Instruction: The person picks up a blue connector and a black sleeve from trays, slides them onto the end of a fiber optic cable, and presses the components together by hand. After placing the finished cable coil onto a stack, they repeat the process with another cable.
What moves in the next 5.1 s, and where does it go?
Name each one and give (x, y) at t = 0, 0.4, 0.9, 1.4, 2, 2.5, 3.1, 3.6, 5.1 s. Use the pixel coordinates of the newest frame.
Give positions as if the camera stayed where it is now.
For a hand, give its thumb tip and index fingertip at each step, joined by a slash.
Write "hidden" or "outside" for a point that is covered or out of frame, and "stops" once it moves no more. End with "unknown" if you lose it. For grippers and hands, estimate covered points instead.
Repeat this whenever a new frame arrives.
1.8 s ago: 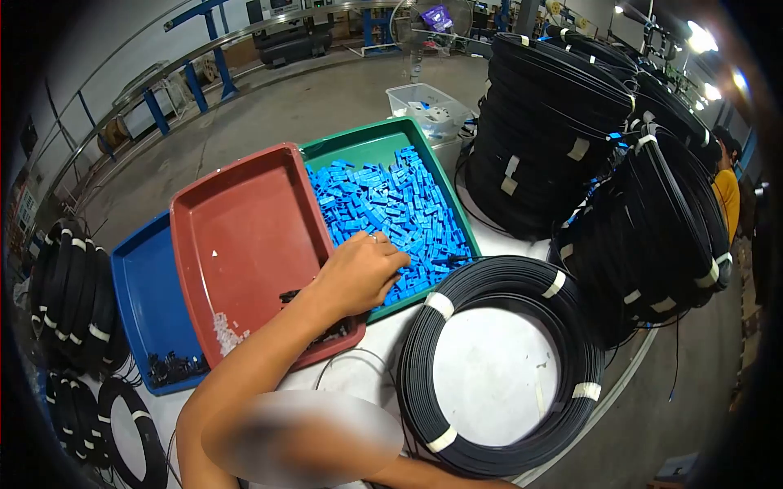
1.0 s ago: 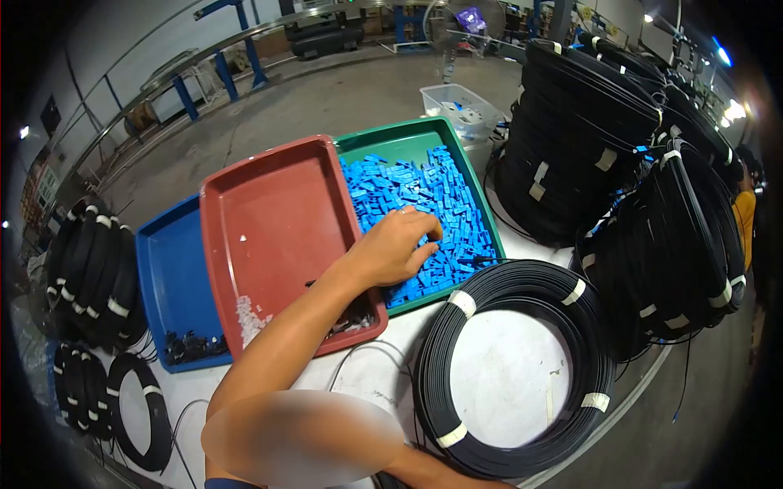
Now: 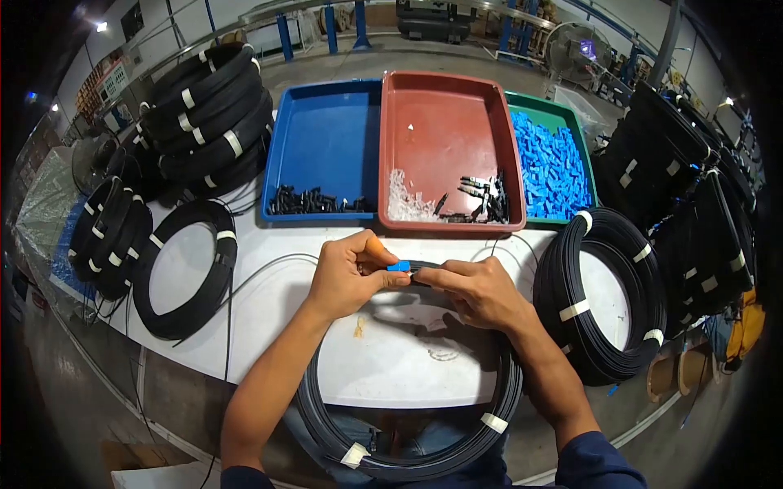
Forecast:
blue connector housing: (399, 267) (406, 267) (404, 265) (392, 259) (395, 253) (401, 267) (406, 269) (424, 274) (439, 278)
left hand: (404, 273)/(393, 263) (414, 278)/(396, 267) (413, 275)/(398, 261) (401, 263)/(383, 252) (388, 260)/(389, 247) (388, 269)/(401, 262) (393, 272)/(405, 265) (423, 286)/(424, 260) (435, 288)/(432, 277)
right hand: (452, 298)/(417, 270) (454, 299)/(423, 273) (456, 298)/(424, 273) (458, 275)/(441, 261) (457, 277)/(439, 263) (459, 280)/(437, 264) (458, 283)/(436, 266) (447, 278)/(457, 267) (460, 283)/(461, 270)

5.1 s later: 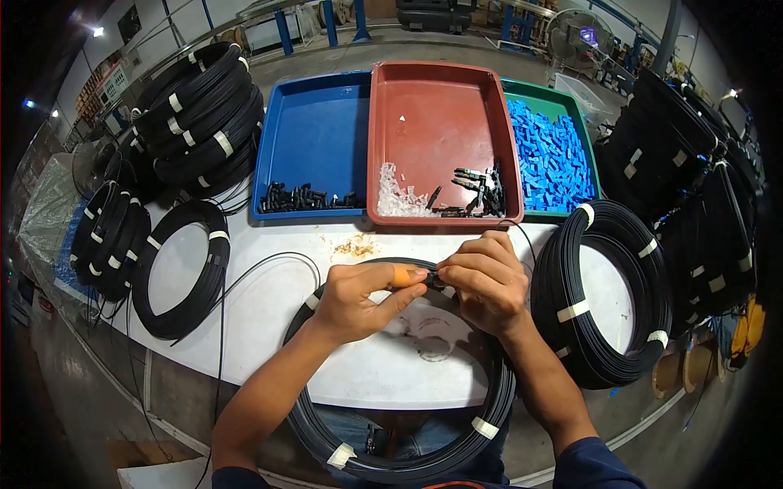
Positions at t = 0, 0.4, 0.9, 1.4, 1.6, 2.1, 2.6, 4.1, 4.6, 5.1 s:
right hand: (447, 284)/(446, 270) (443, 285)/(443, 278) (435, 289)/(439, 279) (431, 293)/(434, 280) (433, 287)/(438, 275) (434, 287)/(434, 273) (430, 287)/(432, 275) (441, 286)/(437, 277) stops

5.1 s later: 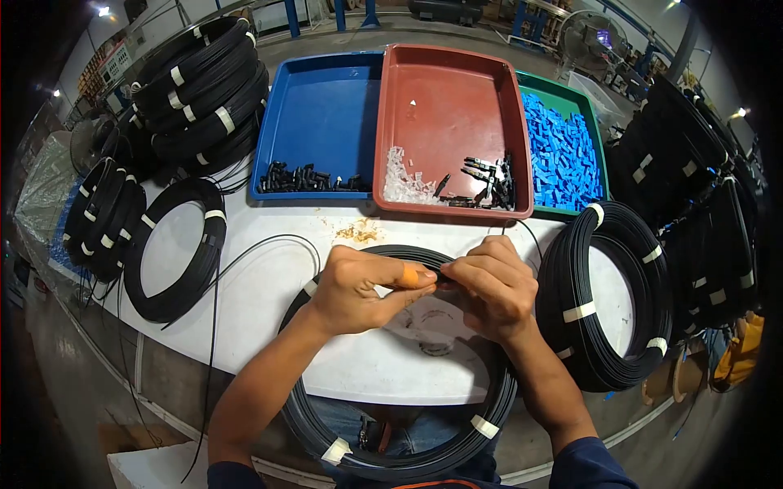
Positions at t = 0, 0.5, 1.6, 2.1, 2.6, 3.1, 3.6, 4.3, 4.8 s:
left hand: (425, 289)/(428, 276) (418, 288)/(420, 281) (412, 291)/(419, 286) (428, 290)/(427, 285) (428, 285)/(428, 273) (416, 284)/(418, 283) (427, 288)/(421, 290) (427, 285)/(426, 276) (425, 283)/(426, 280)

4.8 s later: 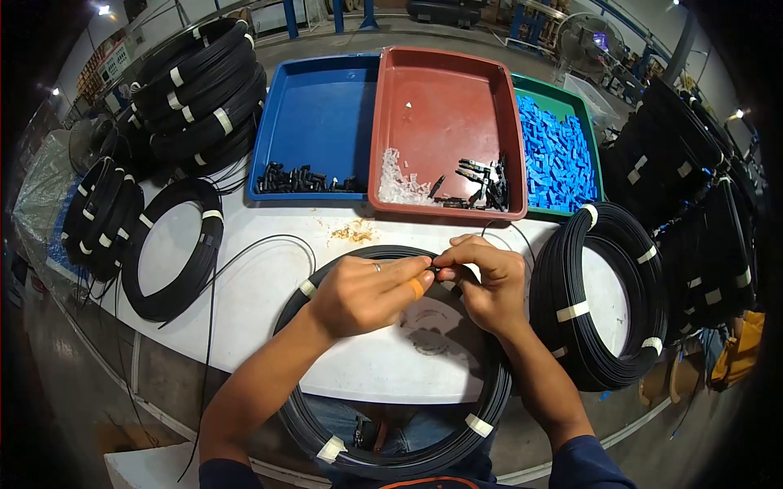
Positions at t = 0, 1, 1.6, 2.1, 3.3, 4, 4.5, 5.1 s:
black cable coil with white tape bands: (393, 363) (393, 365) (381, 373) (345, 403) (380, 392) (380, 381) (358, 373) (354, 338)
blue connector housing: hidden (405, 262) (396, 262) (440, 267) (523, 413) hidden hidden hidden
left hand: (418, 282)/(419, 279) (391, 294)/(372, 203) (287, 449)/(298, 417) outside/(269, 436) (361, 485)/outside (383, 457)/(416, 461) (349, 449)/(364, 468) (269, 352)/(269, 346)
right hand: (447, 270)/(438, 261) (429, 267)/(430, 252) (395, 287)/(387, 243) (410, 284)/(393, 227) (509, 415)/(520, 316) (583, 143)/(592, 125) (412, 132)/(416, 124) (371, 244)/(363, 237)

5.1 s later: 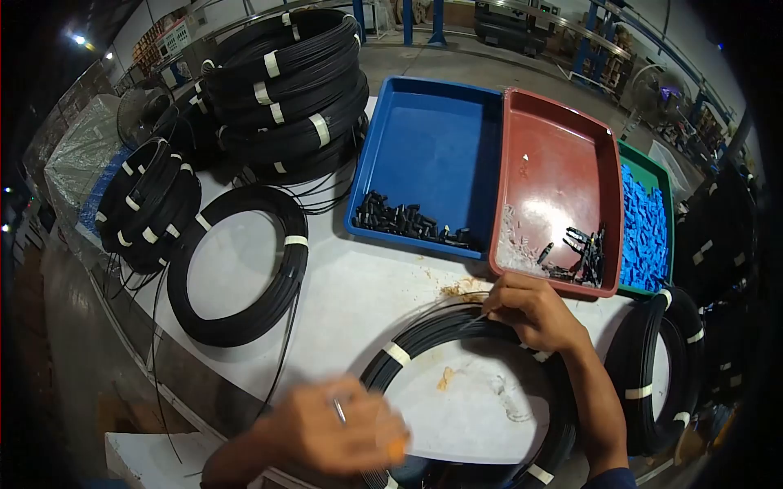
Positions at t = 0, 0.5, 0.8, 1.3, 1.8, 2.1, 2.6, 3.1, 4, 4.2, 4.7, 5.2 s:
black cable coil with white tape bands: (465, 410) (461, 401) (462, 399) (461, 397) (468, 399) (476, 416) (484, 429) (492, 429) (510, 430) (511, 430) (533, 403) (538, 391)
small black sleeve: hidden hidden hidden hidden (371, 204) (431, 200) (517, 288) (520, 305) (542, 334) (537, 325) hidden hidden
left hand: (396, 435)/(401, 432) (365, 213)/(368, 207) (368, 195)/(368, 193) (363, 219)/(364, 208) (371, 210)/(371, 201) (436, 205)/(436, 197) (517, 297)/(519, 280) (514, 316)/(518, 300) (534, 331)/(539, 324) (529, 333)/(534, 325) (572, 276)/(575, 264) (582, 254)/(585, 243)
right hand: (495, 317)/(489, 310) (493, 316)/(491, 307) (492, 313)/(491, 307) (492, 314)/(490, 305) (494, 314)/(492, 307) (519, 292)/(517, 284) (558, 310)/(562, 306) (562, 320)/(562, 316) (545, 341)/(551, 326) stops

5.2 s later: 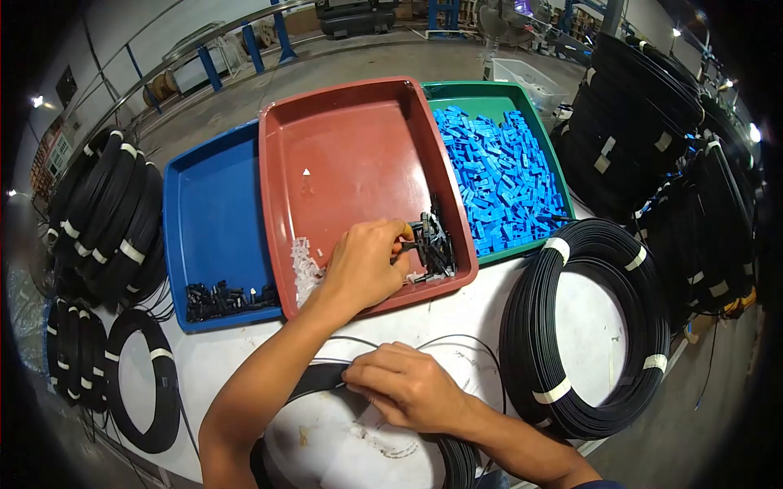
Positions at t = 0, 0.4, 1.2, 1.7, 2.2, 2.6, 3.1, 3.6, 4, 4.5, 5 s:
black cable coil with white tape bands: (361, 450) (351, 477) (346, 482) (347, 484) (347, 482) (344, 483) (344, 481) (342, 481) (340, 483) (345, 482) (346, 479)
black connector body: (405, 243) (332, 309) (306, 380) (326, 393) (327, 395) (325, 400) (331, 400) (336, 402) (340, 404) (352, 406) (356, 406)
left hand: (403, 253)/(404, 237) (334, 319)/(330, 295) (314, 387)/(292, 361) (331, 403)/(313, 374) (332, 405)/(317, 376) (334, 409)/(324, 396) (334, 406)/(326, 396) (337, 405)/(332, 400) (340, 410)/(336, 404) (349, 414)/(344, 404) (351, 413)/(343, 406)
right hand: (362, 391)/(351, 379) (357, 378)/(353, 367) (365, 387)/(348, 382) (358, 393)/(348, 386) (355, 400)/(347, 392) (357, 400)/(352, 394) (356, 402)/(352, 395) (357, 403)/(353, 395) (362, 406)/(356, 399) (365, 405)/(364, 395) (366, 406)/(374, 399)

